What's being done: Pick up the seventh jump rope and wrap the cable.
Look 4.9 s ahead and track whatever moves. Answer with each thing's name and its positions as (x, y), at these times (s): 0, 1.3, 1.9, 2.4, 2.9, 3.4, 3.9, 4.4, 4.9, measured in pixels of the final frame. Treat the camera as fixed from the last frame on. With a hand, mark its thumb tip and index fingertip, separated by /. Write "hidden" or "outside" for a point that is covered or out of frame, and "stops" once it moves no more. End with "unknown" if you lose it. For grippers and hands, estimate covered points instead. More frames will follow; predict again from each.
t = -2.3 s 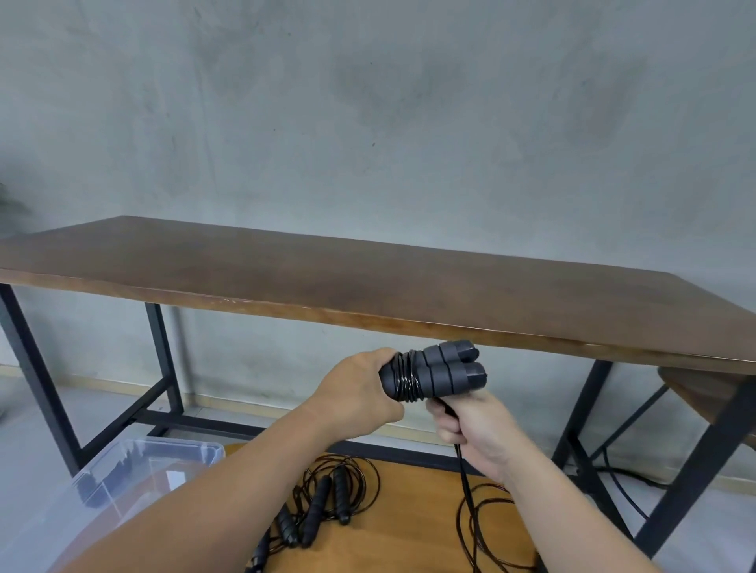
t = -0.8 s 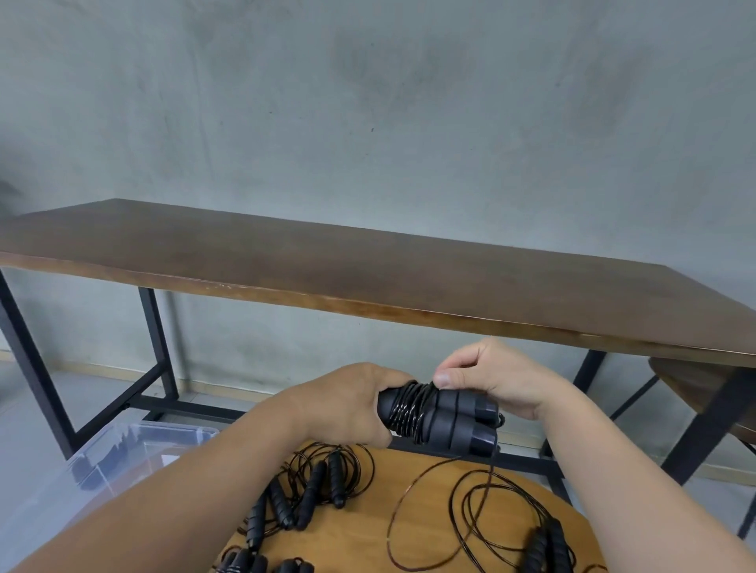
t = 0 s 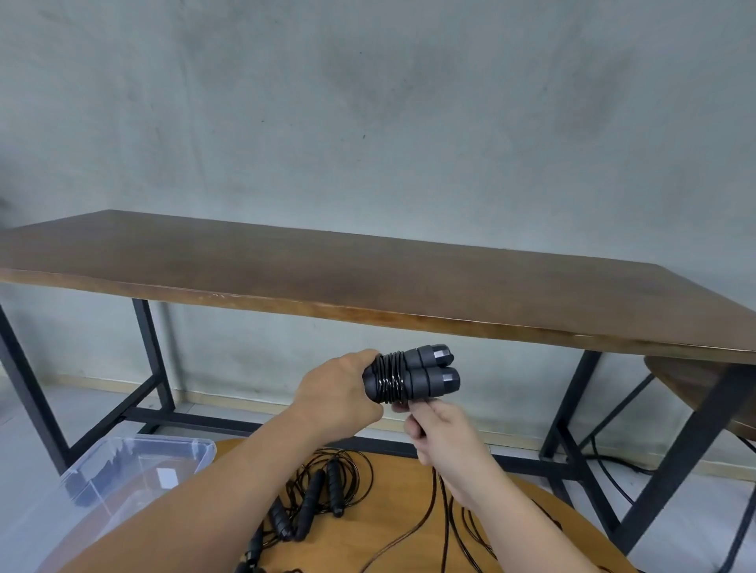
black jump rope with foam handles: (397, 376) (415, 431) (408, 384) (390, 388) (401, 425) (413, 439) (411, 398) (398, 385) (401, 400)
left hand: (375, 401)/(384, 372) (382, 447)/(405, 426) (386, 420)/(395, 396) (368, 403)/(373, 377) (369, 437)/(388, 414) (375, 459)/(402, 440) (382, 440)/(398, 420) (377, 421)/(386, 400) (377, 428)/(385, 408)
right hand: (410, 395)/(389, 414) (430, 396)/(429, 400) (428, 393)/(424, 405) (414, 421)/(421, 453) (422, 424)/(427, 426) (431, 405)/(433, 405) (453, 390)/(438, 399) (415, 409)/(414, 439) (451, 432)/(444, 442)

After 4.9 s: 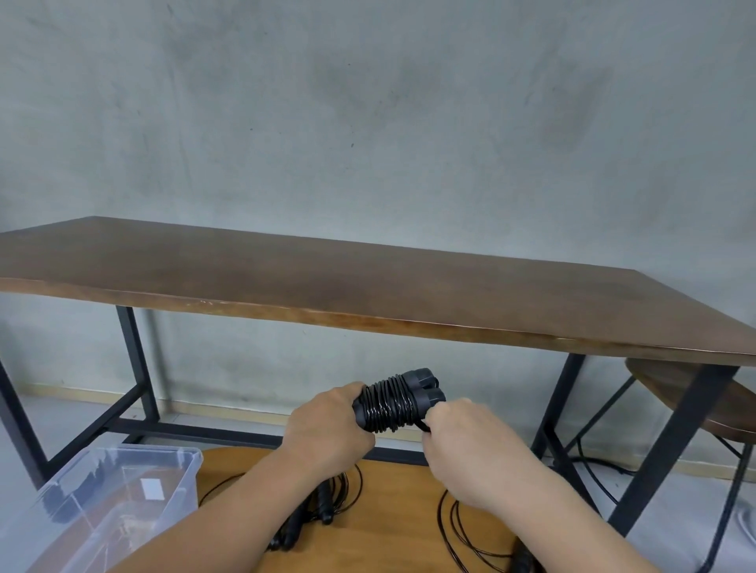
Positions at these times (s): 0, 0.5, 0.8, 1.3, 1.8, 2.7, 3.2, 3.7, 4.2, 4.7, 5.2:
black jump rope with foam handles: (387, 403) (395, 427) (394, 434) (396, 440) (408, 434) (406, 420) (410, 414) (411, 420) (412, 412) stops
left hand: (363, 431)/(371, 411) (368, 456)/(380, 418) (364, 459)/(375, 438) (403, 488)/(384, 394) (443, 458)/(412, 420) (425, 413)/(413, 425) (424, 406)/(413, 424) (429, 407)/(420, 433) (436, 414)/(419, 419) (439, 415)/(412, 393) (438, 426)/(402, 390)
right hand: (435, 432)/(428, 443) (428, 393)/(427, 399) (402, 394)/(410, 402) (403, 396)/(431, 428) (401, 397)/(424, 432) (411, 369)/(403, 365) (436, 363)/(431, 370) (442, 370)/(442, 380) (429, 380)/(427, 406) (426, 375)/(419, 364) (433, 385)/(423, 387)

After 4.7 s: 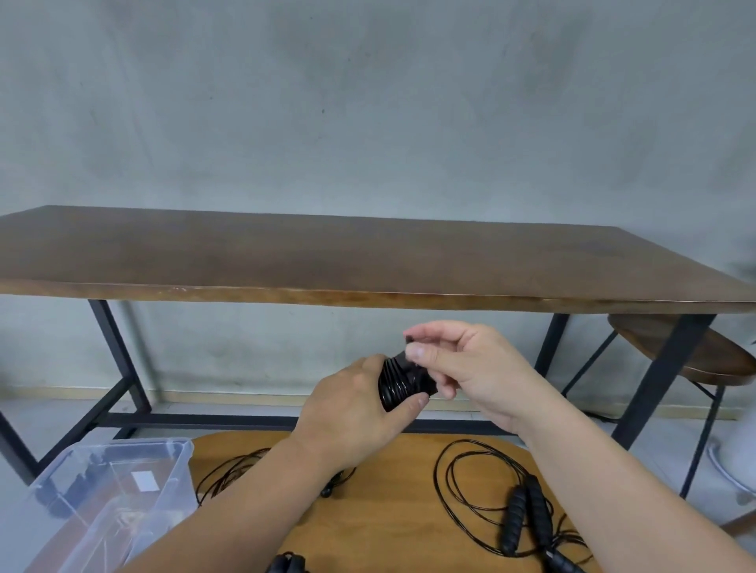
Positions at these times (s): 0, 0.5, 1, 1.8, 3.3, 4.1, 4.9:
black jump rope with foam handles: (397, 383) (401, 384) (407, 394) (396, 374) (401, 379) (374, 508) outside
left hand: (427, 386)/(399, 367) (427, 398)/(388, 364) (433, 411)/(397, 373) (422, 380)/(384, 355) (430, 391)/(387, 373) (360, 491)/(357, 473) outside
right hand: (411, 347)/(403, 336) (419, 357)/(410, 359) (428, 381)/(401, 382) (412, 360)/(407, 363) (429, 377)/(411, 392) (391, 484)/(383, 483) outside

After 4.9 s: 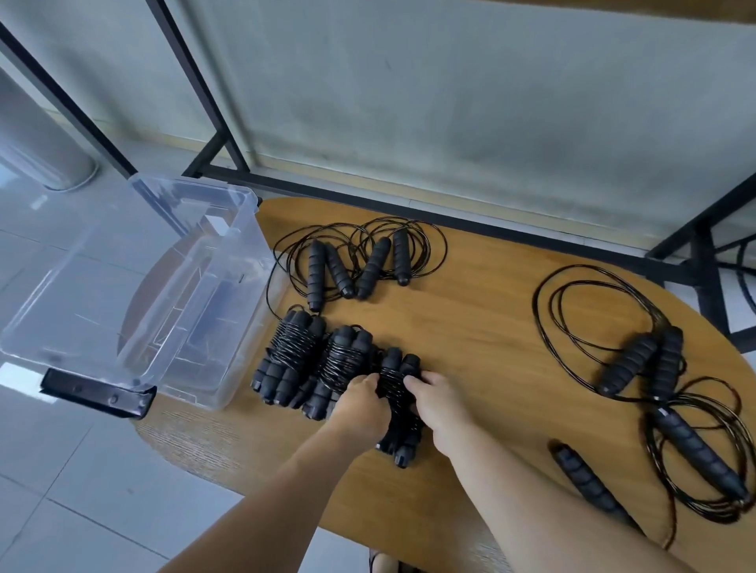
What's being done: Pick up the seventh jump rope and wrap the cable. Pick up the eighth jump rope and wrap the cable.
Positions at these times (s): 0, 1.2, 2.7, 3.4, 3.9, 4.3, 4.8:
black jump rope with foam handles: (397, 404) (390, 385) (390, 385) (390, 385) hidden hidden hidden
black jump rope with foam handles: (325, 273) (325, 273) (319, 241) (386, 93) hidden hidden hidden
left hand: (380, 393)/(373, 366) (394, 314)/(393, 344) (313, 224)/(322, 236) (417, 144)/(366, 175) unknown
right hand: (405, 374)/(413, 371) (451, 335)/(442, 344) (327, 248)/(328, 250) (364, 172)/(329, 146) unknown

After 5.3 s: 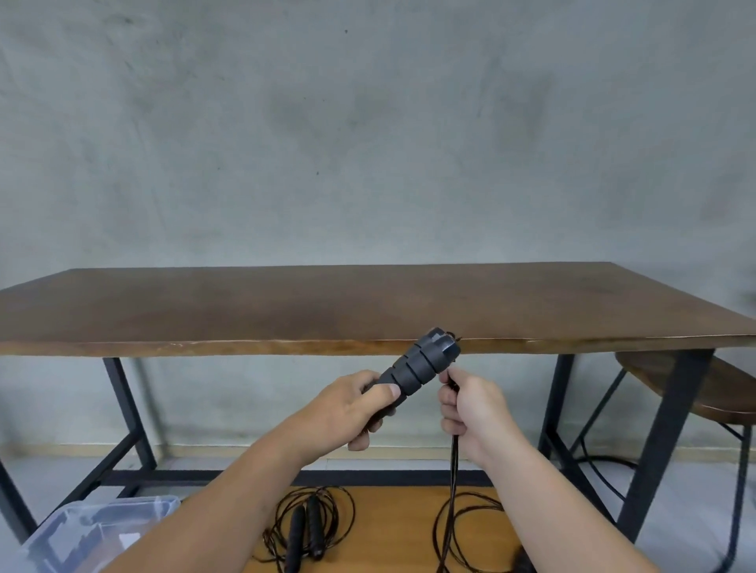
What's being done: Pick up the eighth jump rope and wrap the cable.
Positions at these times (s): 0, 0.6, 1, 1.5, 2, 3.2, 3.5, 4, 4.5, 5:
black jump rope with foam handles: (410, 372) (347, 366) (361, 385) (346, 370) (353, 438) (318, 407) (305, 424) (323, 460) (332, 411) (336, 416)
left hand: (395, 386)/(398, 394) (341, 372)/(351, 391) (352, 383)/(368, 400) (355, 391)/(350, 389) (347, 479)/(351, 429) (319, 445)/(298, 391) (308, 460)/(308, 414) (298, 479)/(309, 440) (300, 451)/(305, 421) (324, 451)/(338, 387)
right hand: (448, 377)/(440, 381) (392, 401)/(379, 413) (356, 409)/(357, 464) (370, 433)/(366, 460) (355, 417)/(359, 420) (314, 440)/(309, 472) (305, 439)/(313, 457) (298, 434)/(305, 426) (342, 399)/(326, 403) (324, 452)/(325, 473)

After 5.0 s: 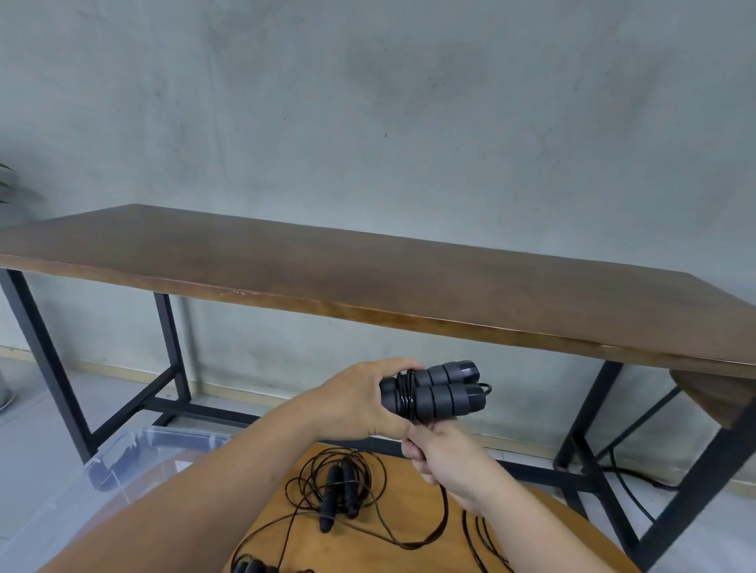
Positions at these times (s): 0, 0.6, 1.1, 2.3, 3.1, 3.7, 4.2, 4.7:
black jump rope with foam handles: (424, 393) (407, 396) (404, 383) (363, 399) (321, 379) (275, 336) (245, 357) (223, 378)
left hand: (414, 427)/(431, 364) (382, 418)/(383, 390) (380, 400)/(384, 378) (318, 416)/(330, 389) (289, 418)/(290, 392) (264, 372)/(274, 327) (235, 375)/(240, 333) (241, 390)/(229, 361)
right hand: (404, 426)/(408, 448) (402, 437)/(412, 463) (415, 399)/(423, 414) (349, 384)/(365, 378) (303, 360)/(314, 356) (290, 356)/(273, 368) (245, 369)/(254, 391) (229, 373)/(235, 391)

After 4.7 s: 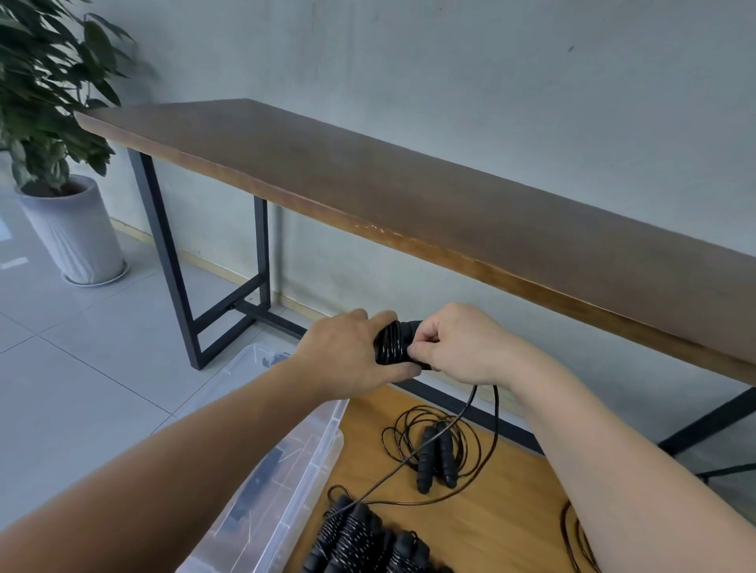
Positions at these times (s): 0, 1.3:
black jump rope with foam handles: (397, 344) (353, 322)
left hand: (421, 366)/(394, 320) (361, 330)/(337, 321)
right hand: (409, 342)/(416, 367) (385, 349)/(384, 354)

